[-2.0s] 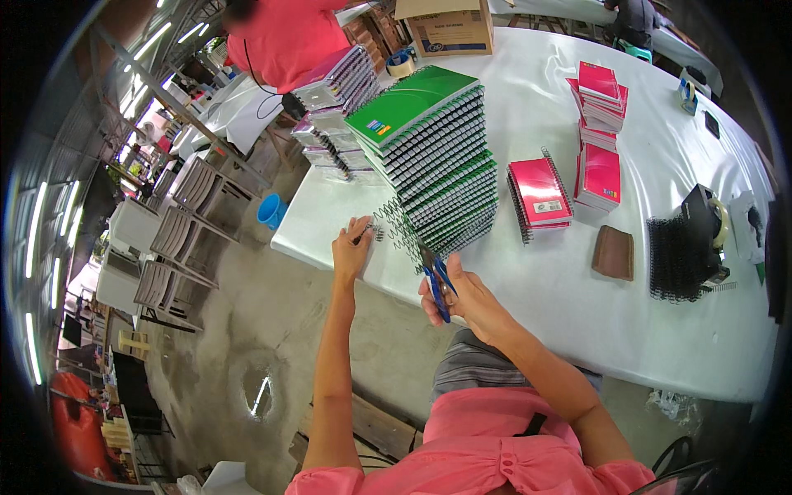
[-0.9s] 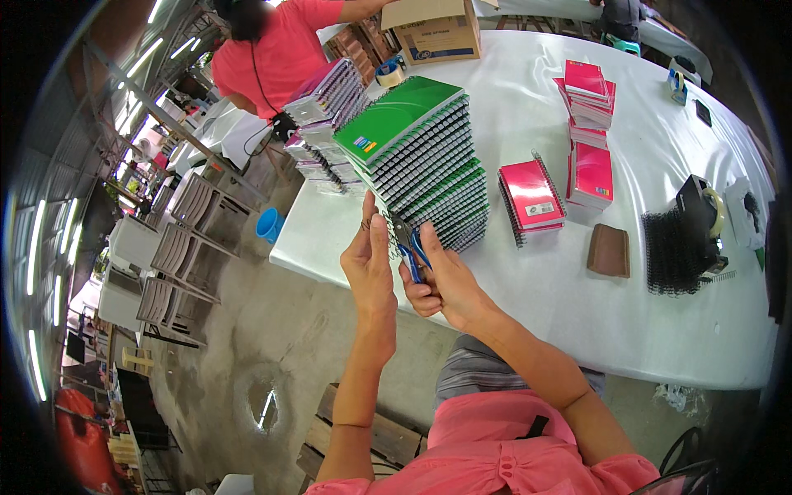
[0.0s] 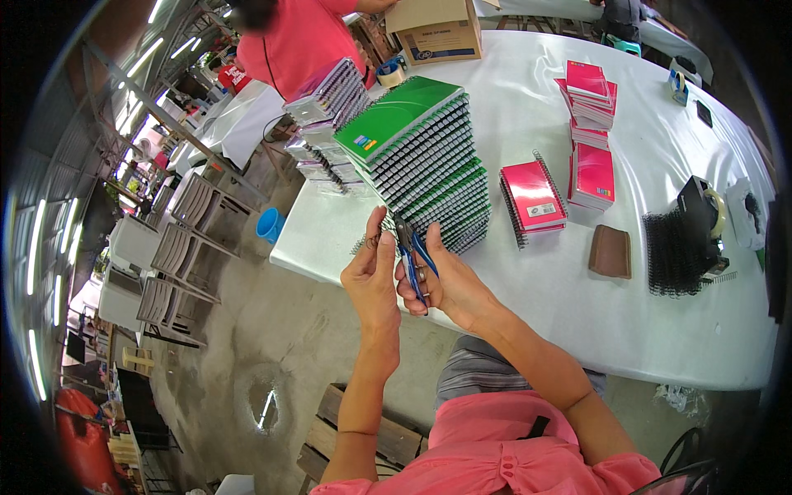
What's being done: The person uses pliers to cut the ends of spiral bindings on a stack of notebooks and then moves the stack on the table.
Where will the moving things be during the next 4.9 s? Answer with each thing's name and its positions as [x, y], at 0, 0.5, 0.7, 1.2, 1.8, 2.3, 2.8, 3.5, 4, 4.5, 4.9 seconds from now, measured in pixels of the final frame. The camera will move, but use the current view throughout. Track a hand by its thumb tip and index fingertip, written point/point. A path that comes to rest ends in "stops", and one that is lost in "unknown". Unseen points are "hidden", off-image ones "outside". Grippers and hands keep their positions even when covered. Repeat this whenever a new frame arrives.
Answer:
blue-handled cutting pliers: [412, 251] [415, 265] [413, 283] [431, 282] [547, 288] [562, 280] [352, 275] [453, 323] [473, 305] [548, 271] [553, 275]
bunch of black spiral wire offcuts: [365, 244] [368, 244] [384, 248] [391, 267] [371, 243] [371, 243] [371, 243] [371, 243] [371, 243] [357, 246] [346, 248]
left hand: [387, 231]/[381, 213] [386, 234]/[374, 214] [371, 239]/[358, 217] [358, 251]/[356, 224] [350, 238]/[341, 215] [343, 249]/[328, 238] [330, 264]/[320, 249] [363, 225]/[346, 214] [382, 240]/[359, 211] [372, 234]/[377, 219] [353, 241]/[341, 225]
right hand: [438, 224]/[403, 276] [442, 235]/[405, 288] [433, 254]/[404, 304] [451, 261]/[418, 299] [564, 304]/[560, 277] [570, 304]/[558, 273] [369, 281]/[358, 266] [435, 337]/[438, 325] [466, 311]/[459, 311] [531, 287]/[558, 255] [378, 297]/[369, 261]

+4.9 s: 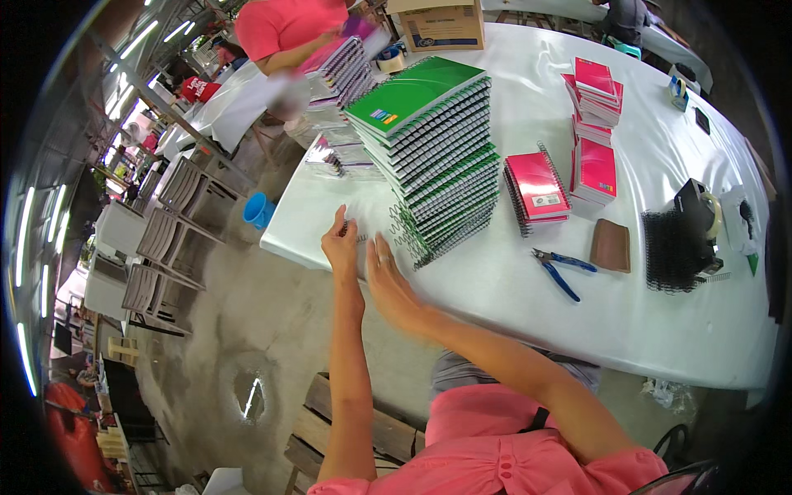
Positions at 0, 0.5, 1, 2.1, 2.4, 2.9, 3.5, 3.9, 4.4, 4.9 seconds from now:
blue-handled cutting pliers: [557, 265] [557, 265] [557, 265] [557, 265] [557, 265] [476, 264] [432, 248] [429, 238] [431, 256] [432, 246]
bunch of black spiral wire offcuts: [345, 230] [421, 263] [555, 323] [747, 214] hidden hidden hidden hidden hidden hidden
left hand: [353, 223]/[340, 207] [349, 241]/[346, 225] [548, 315]/[545, 275] [578, 332]/[613, 303] [543, 348]/[567, 333] [410, 212]/[363, 185] [401, 205]/[389, 182] [405, 206]/[393, 183] [411, 210]/[396, 181] [401, 207]/[390, 185]
right hand: [378, 282]/[370, 244] [351, 258]/[342, 235] [544, 334]/[529, 293] unknown

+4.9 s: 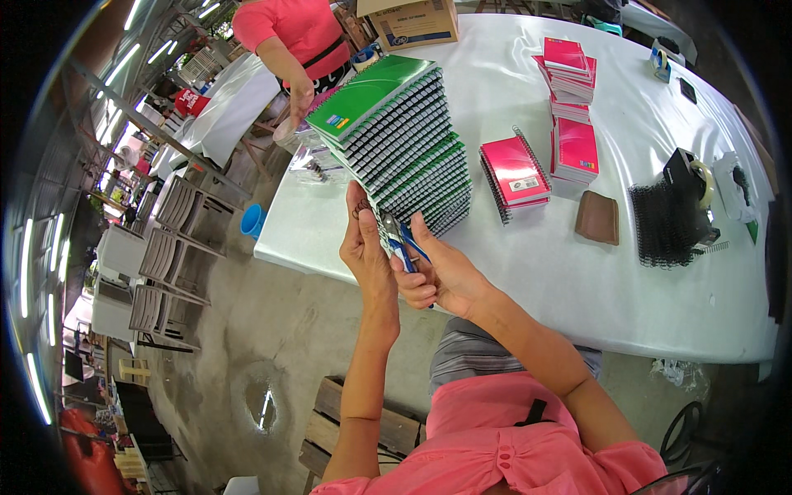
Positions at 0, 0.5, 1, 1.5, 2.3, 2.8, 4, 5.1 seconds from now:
blue-handled cutting pliers: [400, 243] [404, 257] [406, 249] [411, 257] [409, 250] [412, 261] [415, 267] [413, 270]
bunch of black spiral wire offcuts: [360, 208] [359, 211] [361, 208] [360, 213] [362, 211] [360, 213] [368, 223] [367, 224]
left hand: [366, 208]/[356, 187] [362, 209]/[355, 188] [365, 209]/[355, 189] [365, 210]/[352, 191] [372, 211]/[355, 192] [368, 212]/[350, 192] [373, 220]/[355, 201] [375, 224]/[357, 205]
right hand: [423, 214]/[402, 270] [429, 222]/[391, 284] [429, 214]/[400, 270] [433, 224]/[400, 279] [426, 220]/[408, 272] [434, 227]/[404, 280] [432, 231]/[406, 283] [433, 239]/[407, 288]

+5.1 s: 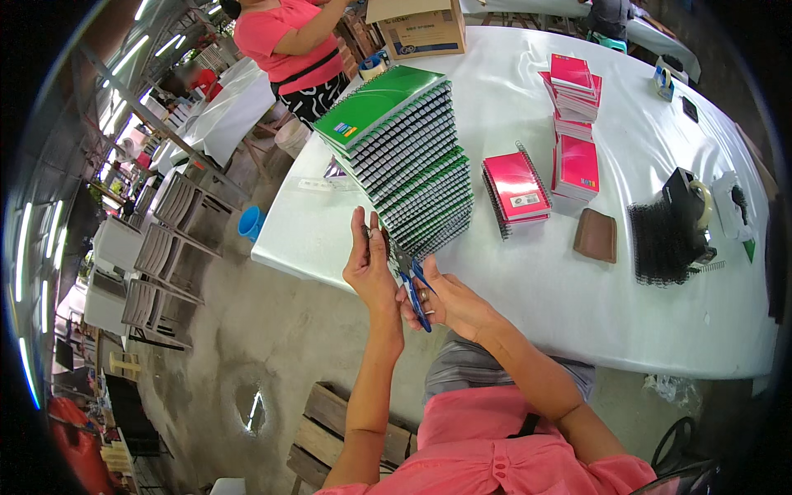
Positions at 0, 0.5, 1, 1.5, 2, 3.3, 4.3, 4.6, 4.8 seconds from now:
blue-handled cutting pliers: [412, 281] [413, 274] [416, 284] [415, 275] [421, 285] [440, 282] [423, 282] stops
bunch of black spiral wire offcuts: [368, 233] [371, 235] [371, 238] [377, 241] [376, 242] [377, 260] stops
left hand: [376, 233]/[359, 213] [379, 235]/[361, 214] [378, 238]/[362, 218] [386, 241]/[368, 221] [385, 241]/[367, 221] [370, 257]/[358, 241] [398, 258]/[371, 232] [397, 257]/[375, 232] [391, 257]/[371, 235]
right hand: [433, 251]/[405, 299] [433, 245]/[406, 294] [435, 253]/[406, 301] [431, 251]/[412, 297] [440, 259]/[409, 302] [456, 259]/[430, 296] [436, 258]/[419, 303] [434, 267]/[418, 310] [440, 265]/[415, 306]

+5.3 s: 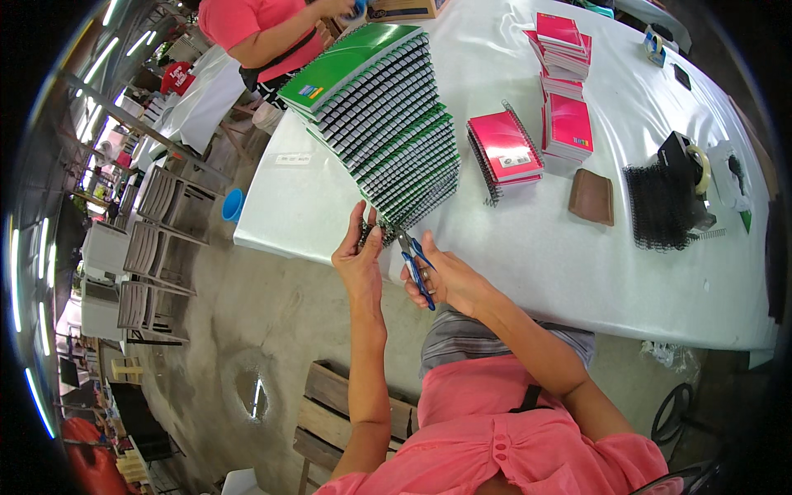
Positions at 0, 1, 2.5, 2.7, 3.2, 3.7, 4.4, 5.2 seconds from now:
blue-handled cutting pliers: [415, 260] [522, 217] [558, 220] [558, 220] [558, 220] [558, 220] [533, 214] [411, 263]
bunch of black spiral wire offcuts: [366, 231] [359, 228] [551, 241] [636, 227] [741, 209] [733, 169] hidden hidden
left hand: [378, 229]/[358, 206] [363, 231]/[344, 210] [538, 252]/[554, 225] [603, 256]/[630, 232] [618, 254]/[649, 239] [502, 269]/[507, 239] [371, 249]/[325, 228] [389, 231]/[372, 210]
right hand: [428, 231]/[407, 278] [507, 243]/[535, 207] [563, 224]/[543, 221] [621, 229]/[606, 220] [750, 214]/[745, 197] [743, 159]/[744, 155] [526, 232]/[550, 212] [426, 232]/[400, 274]

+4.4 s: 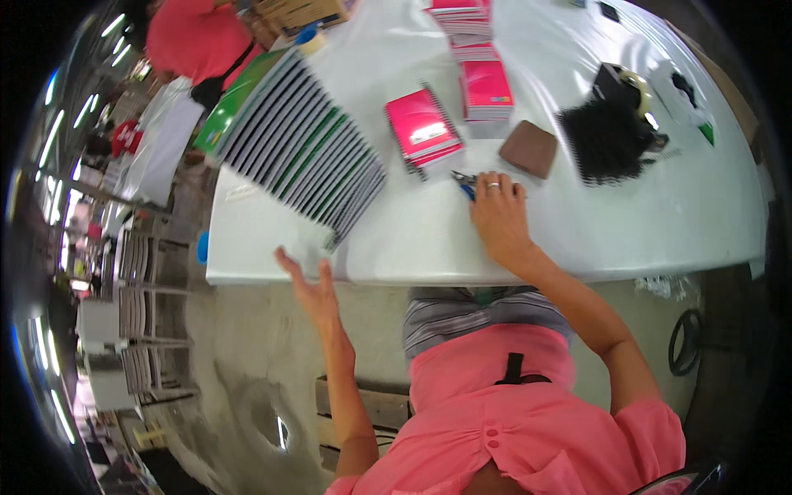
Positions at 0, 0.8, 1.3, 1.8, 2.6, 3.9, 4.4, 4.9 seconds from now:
blue-handled cutting pliers: [467, 184] [358, 262] [359, 262] [360, 260] [361, 258] [364, 262] stops
left hand: [321, 258]/[278, 250] [334, 237]/[317, 222] [334, 236]/[318, 224] [334, 236]/[320, 227] [331, 237]/[315, 226] [336, 241]/[319, 227] stops
right hand: [466, 203]/[484, 178] [363, 230]/[354, 274] [362, 228]/[353, 273] [362, 229]/[354, 273] [365, 228]/[361, 273] stops

